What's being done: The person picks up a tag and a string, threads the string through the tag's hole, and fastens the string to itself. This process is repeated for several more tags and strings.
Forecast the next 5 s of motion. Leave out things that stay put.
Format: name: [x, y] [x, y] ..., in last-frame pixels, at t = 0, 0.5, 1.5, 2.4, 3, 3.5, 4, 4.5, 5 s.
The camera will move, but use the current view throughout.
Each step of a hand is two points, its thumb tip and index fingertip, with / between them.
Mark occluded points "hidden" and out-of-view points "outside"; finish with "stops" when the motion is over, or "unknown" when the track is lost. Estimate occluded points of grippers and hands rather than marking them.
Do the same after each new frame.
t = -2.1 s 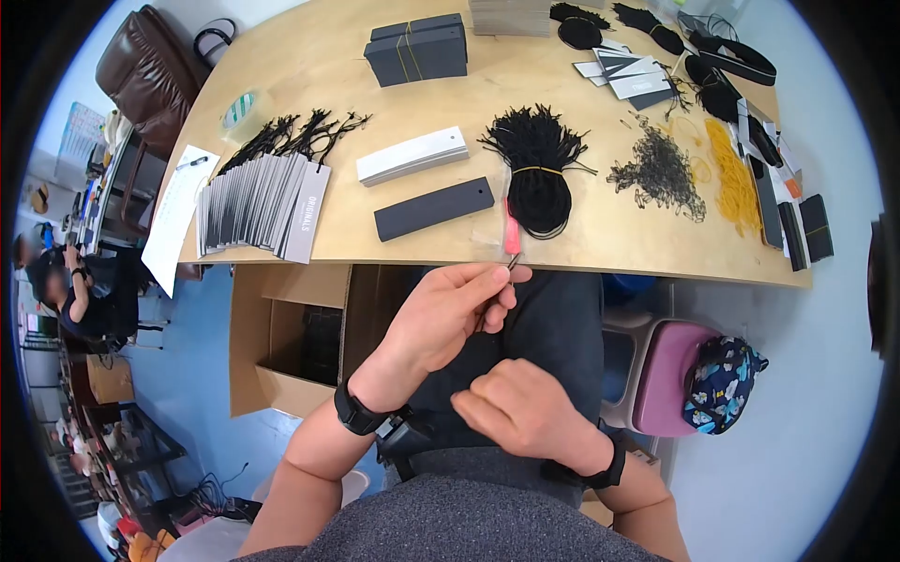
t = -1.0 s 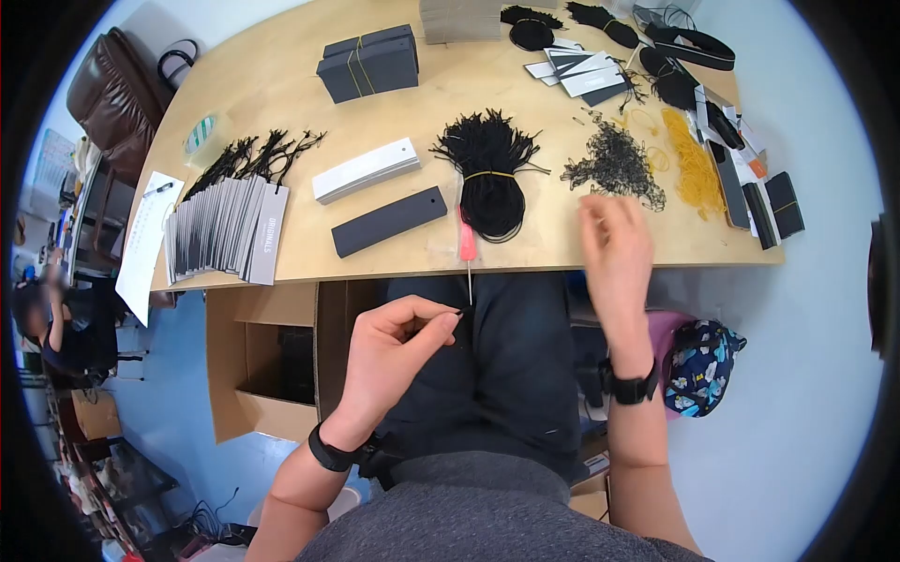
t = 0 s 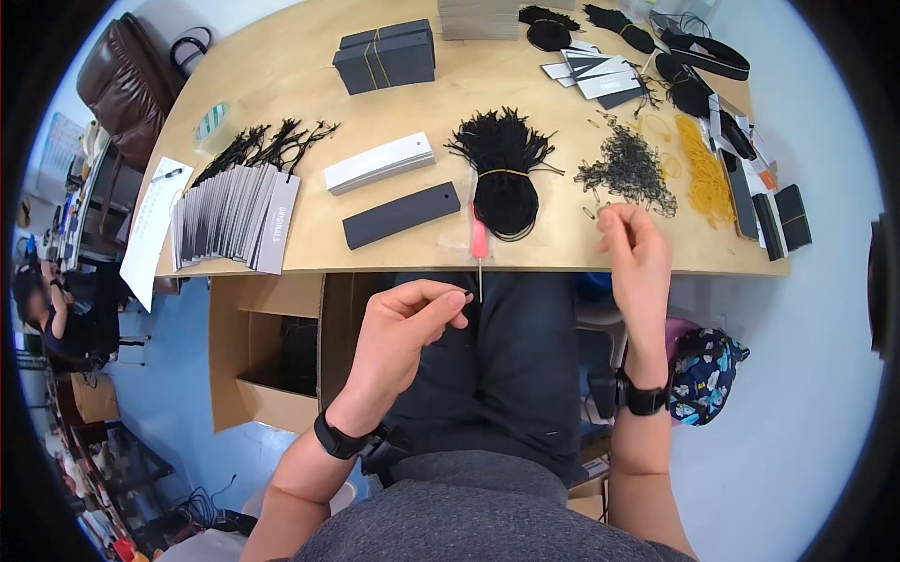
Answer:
black string loop: [468, 295] [470, 299] [473, 311] [471, 312] [456, 318] [455, 312] [443, 316] [468, 320] [473, 319]
small safety pin: [600, 211] [483, 298] [478, 310] [472, 310] [469, 316] [455, 324] hidden hidden hidden
left hand: [455, 296]/[464, 294] [456, 299]/[466, 294] [462, 312]/[469, 309] [457, 314]/[466, 311] [432, 325]/[439, 316] [443, 325]/[448, 314] [426, 326]/[444, 315] [445, 338]/[450, 326] [456, 332]/[459, 318]
right hand: [608, 217]/[606, 219] [494, 285]/[494, 284] [483, 309]/[489, 305] [485, 320]/[486, 304] [482, 317]/[486, 310] [470, 329]/[479, 328] [474, 322]/[484, 319] [490, 310]/[500, 302] [473, 337]/[485, 328]

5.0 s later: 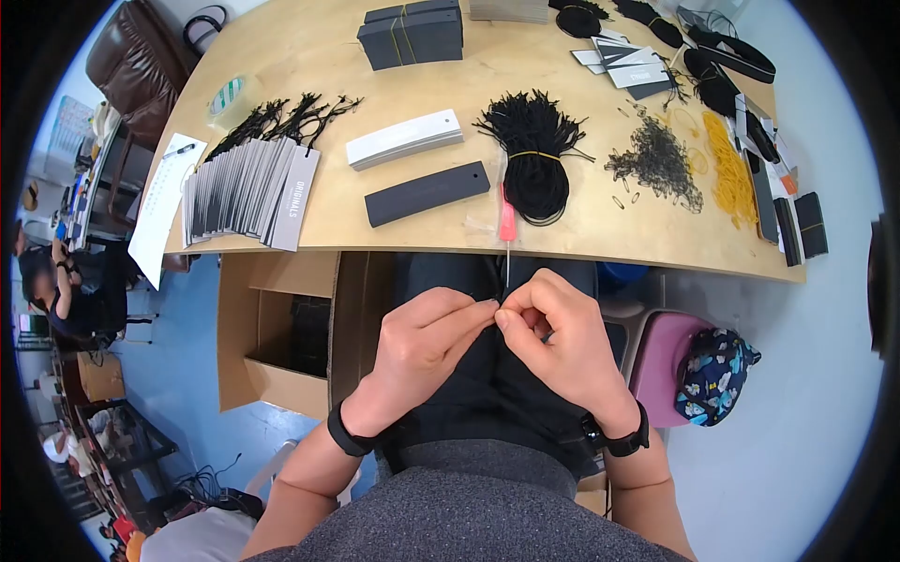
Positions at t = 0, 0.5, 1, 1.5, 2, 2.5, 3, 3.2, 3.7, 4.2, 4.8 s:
black string loop: [501, 305] [487, 312] [486, 324] [486, 337] [486, 304] [486, 306] [497, 323] [502, 332] [546, 321] [539, 296] [553, 318]
light gray paper tag: [404, 136] [404, 136] [404, 136] [404, 136] [404, 136] [404, 136] [404, 136] [404, 136] [404, 136] [404, 136] [441, 178]
left hand: [482, 318]/[487, 303] [475, 310]/[485, 310] [475, 327]/[485, 326] [474, 332]/[483, 334] [473, 314]/[470, 309] [477, 311]/[483, 301] [483, 326]/[495, 313] [481, 333]/[497, 320] [471, 326]/[475, 320] [467, 195]/[472, 147] [450, 184]/[450, 154]
right hand: [501, 323]/[513, 314] [508, 322]/[506, 301] [504, 331]/[499, 310] [500, 340]/[503, 327] [504, 314]/[509, 301] [495, 316]/[507, 312] [512, 332]/[524, 321] [522, 337]/[533, 325] [609, 320]/[613, 308] [547, 297]/[544, 303] [559, 321]/[561, 326]

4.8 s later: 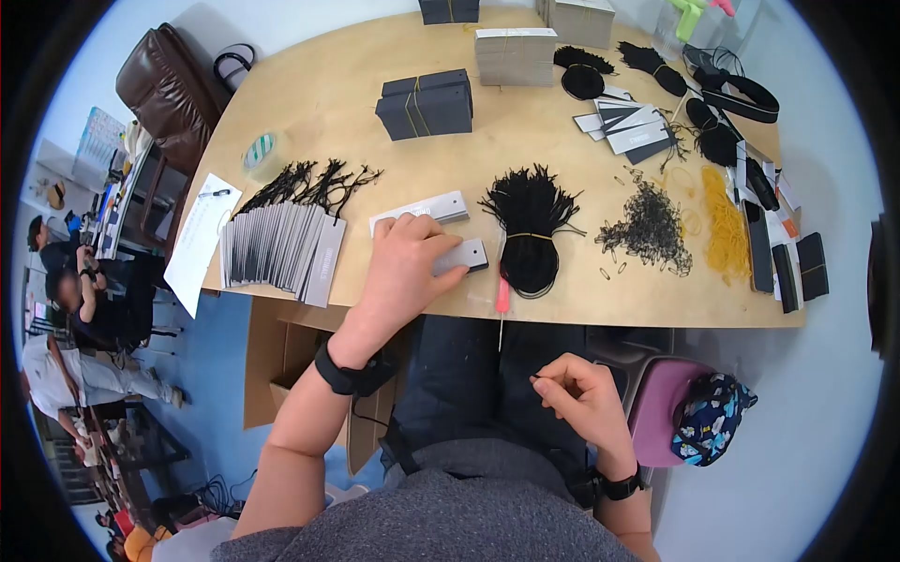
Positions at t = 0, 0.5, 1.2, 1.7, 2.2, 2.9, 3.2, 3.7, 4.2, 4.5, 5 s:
black string loop: [533, 379] [526, 395] [506, 386] [506, 358] [498, 371] [482, 359] [482, 367] [477, 380] [469, 367] [471, 370] [512, 358]
light gray paper tag: [447, 257] [451, 253] [481, 341] [482, 349] [466, 376] [448, 357] [446, 361] [442, 363] [442, 356] [447, 358] [446, 368]
left hand: [454, 264]/[454, 238] [455, 263]/[452, 240] [489, 354]/[490, 330] [488, 356]/[494, 341] [473, 385]/[485, 371] [456, 369]/[465, 354] [451, 372]/[462, 358] [448, 373]/[457, 359] [448, 366]/[456, 349] [457, 369]/[464, 352] [454, 378]/[470, 350]
right hand: [537, 383]/[540, 385] [530, 398]/[533, 401] [511, 382]/[512, 387] [513, 355]/[512, 366] [511, 369]/[507, 348] [511, 358]/[509, 362] [498, 365]/[495, 339] [502, 371]/[497, 404] [473, 383]/[477, 388] [471, 377]/[477, 361] [555, 345]/[551, 349]

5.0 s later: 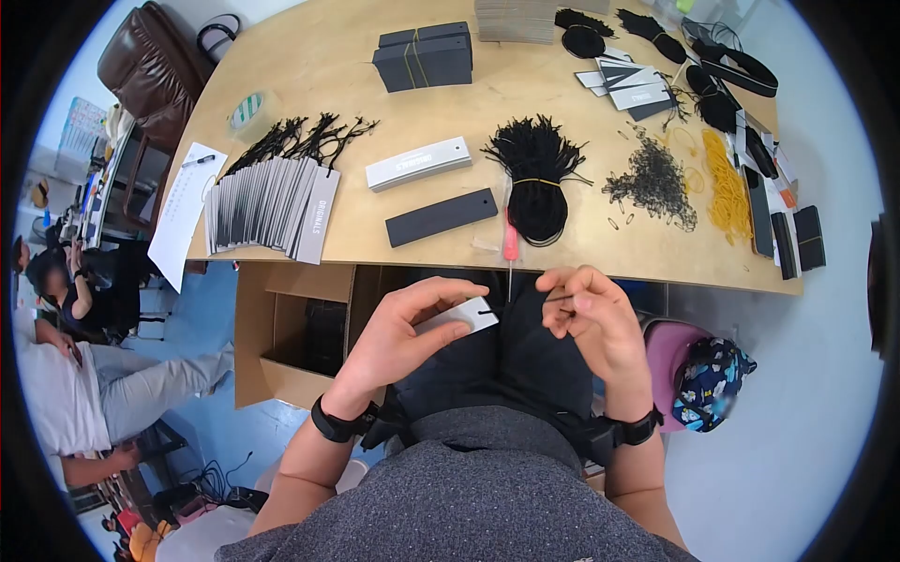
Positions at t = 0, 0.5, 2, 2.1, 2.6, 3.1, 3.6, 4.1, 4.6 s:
light gray paper tag: [457, 318] [449, 329] [323, 219] stops
black string loop: hidden hidden [542, 241] [543, 241] [520, 269] [507, 259] [521, 274] [519, 298] [508, 279]
small safety pin: [613, 223] [613, 223] [613, 223] [613, 223] [613, 223] [613, 223] [613, 223] [613, 223] [584, 242]
left hand: [465, 329]/[482, 298] [438, 331]/[460, 286] [488, 292]/[506, 273] [490, 287]/[507, 268] [510, 254]/[535, 267] [503, 266]/[523, 275] [500, 284]/[521, 300] [501, 301]/[520, 301] [509, 287]/[512, 280]
right hand: [575, 289]/[569, 294] [580, 269]/[562, 275] [553, 243]/[554, 229] [553, 246]/[555, 235] [518, 310]/[523, 305] [507, 338]/[512, 321] [520, 295]/[523, 281] [545, 288]/[544, 285] [602, 245]/[609, 238]

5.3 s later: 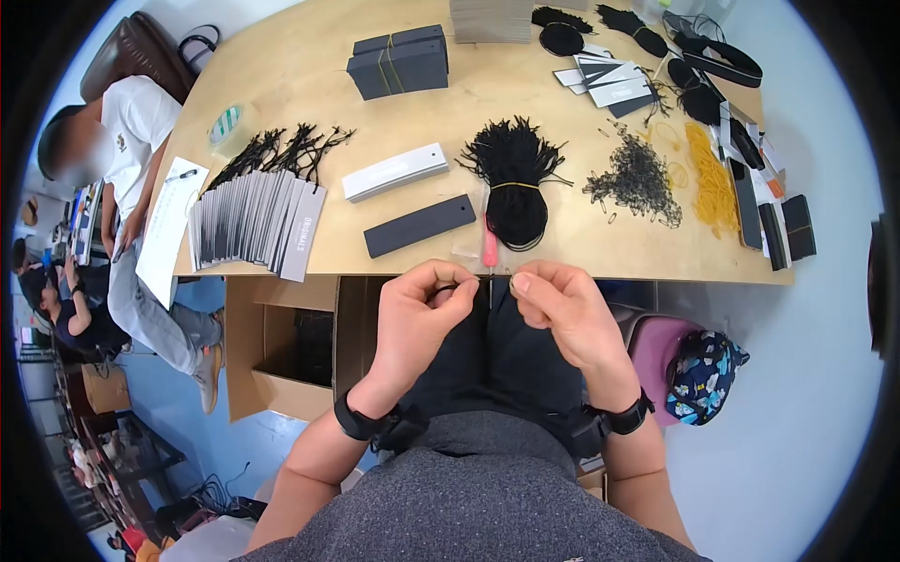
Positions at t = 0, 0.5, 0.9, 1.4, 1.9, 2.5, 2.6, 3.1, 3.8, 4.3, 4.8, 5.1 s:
black string loop: [474, 280] [479, 277] [481, 277] [483, 281] [484, 285] [485, 308] [486, 313] [480, 307] [486, 299] [499, 298] [515, 296] [471, 309]
small safety pin: [510, 282] [490, 285] [490, 279] [487, 285] [482, 291] hidden hidden hidden hidden hidden [568, 293] hidden
left hand: [473, 289]/[472, 285] [468, 289]/[467, 284] [467, 286]/[467, 281] [471, 286]/[471, 280] [468, 291]/[476, 279] [472, 302]/[483, 299] [474, 305]/[485, 303] [476, 314]/[478, 307] [475, 309]/[481, 296] [476, 308]/[492, 294] [454, 312]/[462, 286] [481, 315]/[489, 289]
right hand: [517, 275]/[512, 291] [502, 276]/[504, 303] [490, 291]/[498, 287] [497, 294]/[504, 282] [495, 300]/[504, 296] [501, 309]/[497, 289] [500, 313]/[492, 293] [498, 317]/[503, 309] [500, 304]/[504, 299] [519, 305]/[524, 297] [576, 301]/[578, 291] [491, 328]/[485, 254]

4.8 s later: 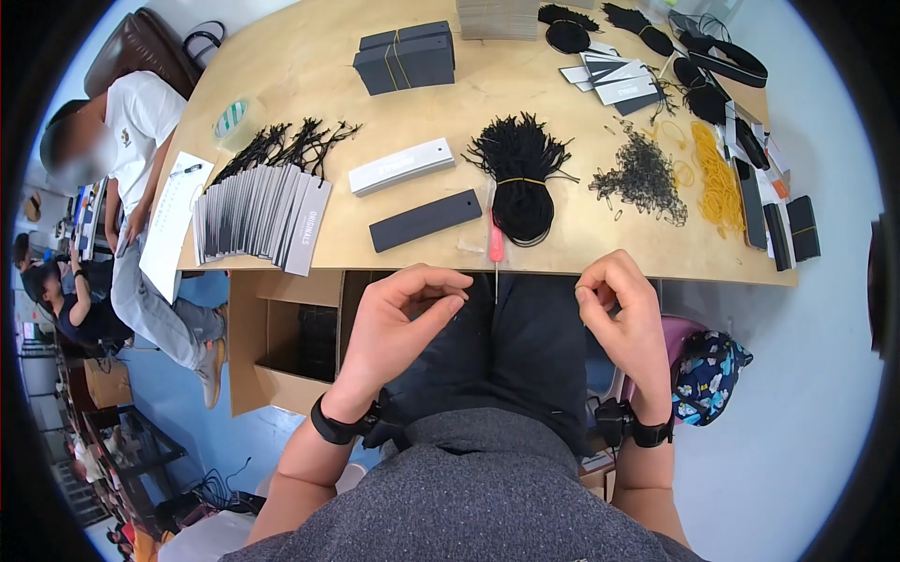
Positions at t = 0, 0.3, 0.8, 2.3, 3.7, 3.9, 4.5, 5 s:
light gray paper tag: [399, 163] [399, 163] [411, 155] [466, 303] [480, 309] [479, 304] [477, 301] [480, 293]
black string loop: [520, 291] [477, 303] [510, 309] [518, 341] [501, 312] [501, 309] [499, 309] [501, 301]
left hand: [459, 306]/[467, 280] [486, 310]/[495, 283] [417, 161]/[415, 132] [472, 319]/[478, 286] [490, 320]/[494, 305] [487, 318]/[494, 302] [488, 313]/[494, 301] [487, 303]/[493, 294]
right hand: [581, 297]/[584, 287] [496, 322]/[491, 249] [517, 310]/[519, 312] [525, 344]/[527, 344] [506, 312]/[512, 315] [506, 311]/[512, 314] [507, 311]/[513, 312] [515, 303]/[523, 309]

